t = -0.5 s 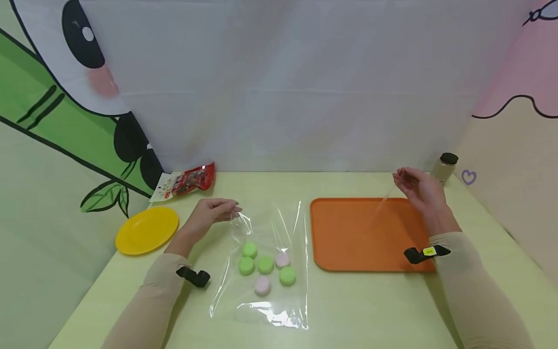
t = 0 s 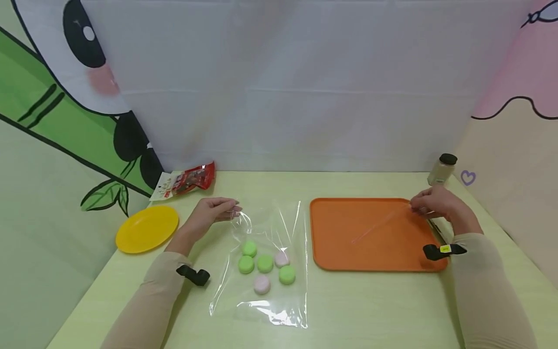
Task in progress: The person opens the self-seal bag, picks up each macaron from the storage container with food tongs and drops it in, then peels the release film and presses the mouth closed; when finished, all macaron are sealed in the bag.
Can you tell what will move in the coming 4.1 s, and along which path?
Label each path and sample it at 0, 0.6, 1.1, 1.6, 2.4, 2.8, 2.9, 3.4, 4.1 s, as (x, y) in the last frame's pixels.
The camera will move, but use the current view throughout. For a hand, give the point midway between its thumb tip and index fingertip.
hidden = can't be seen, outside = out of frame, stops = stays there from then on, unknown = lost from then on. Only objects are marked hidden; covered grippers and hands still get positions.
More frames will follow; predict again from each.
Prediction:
left hand: (229, 202) (230, 202) (233, 202) (235, 219) (234, 204) stops
right hand: (402, 204) (361, 196) (303, 210) (300, 215) (298, 210) stops

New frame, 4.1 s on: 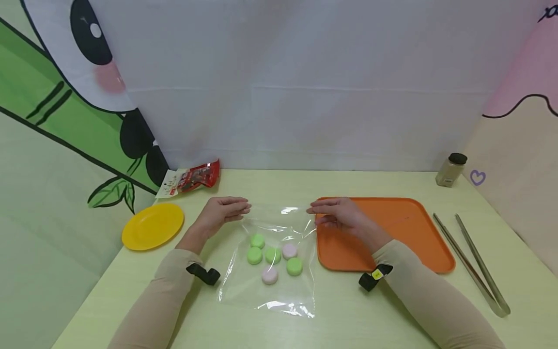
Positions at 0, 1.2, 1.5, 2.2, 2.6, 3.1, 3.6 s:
right hand: (305, 206) (305, 213) (306, 214) (304, 214) (304, 214) (303, 202) (288, 217)

